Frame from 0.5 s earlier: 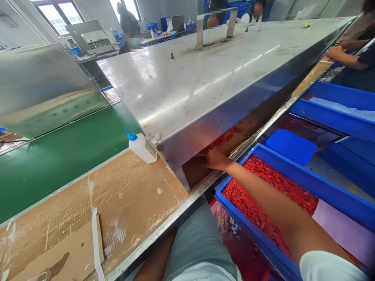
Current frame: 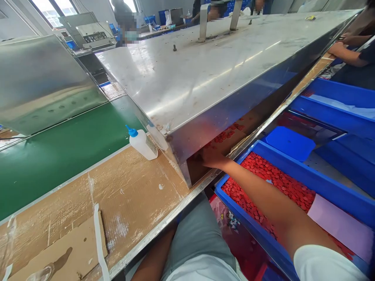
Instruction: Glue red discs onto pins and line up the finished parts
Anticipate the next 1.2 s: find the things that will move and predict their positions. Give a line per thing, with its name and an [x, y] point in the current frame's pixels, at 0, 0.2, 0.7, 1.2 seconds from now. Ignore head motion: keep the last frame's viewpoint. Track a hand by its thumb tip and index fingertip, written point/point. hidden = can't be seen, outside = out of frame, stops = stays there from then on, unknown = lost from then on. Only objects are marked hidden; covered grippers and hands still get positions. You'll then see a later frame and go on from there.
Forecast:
small red disc: hidden hidden [214, 208] [151, 257]
right hand: [197, 160]/[194, 159] [199, 157]/[199, 155] [207, 213]/[216, 205] [147, 264]/[151, 233]

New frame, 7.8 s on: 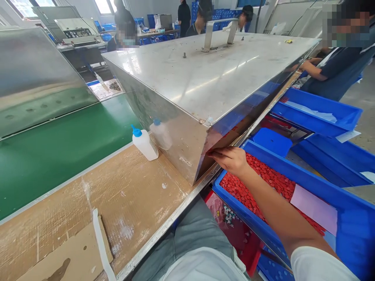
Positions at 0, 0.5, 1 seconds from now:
small red disc: [209, 153] [219, 166] [180, 220]
right hand: [214, 157]/[209, 156] [223, 172]/[218, 172] [189, 224]/[179, 230]

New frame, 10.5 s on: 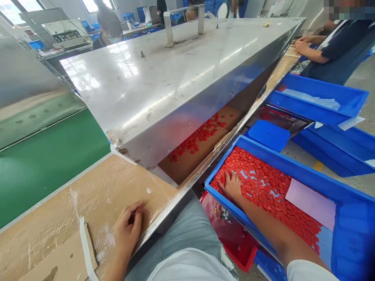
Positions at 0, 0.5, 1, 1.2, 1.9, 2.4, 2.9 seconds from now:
right hand: [219, 180]/[227, 172] [226, 178]/[228, 181] [250, 170]/[246, 178] [251, 173]/[249, 177] [250, 172]/[243, 173] [226, 176]/[228, 173] [228, 177]/[230, 174]

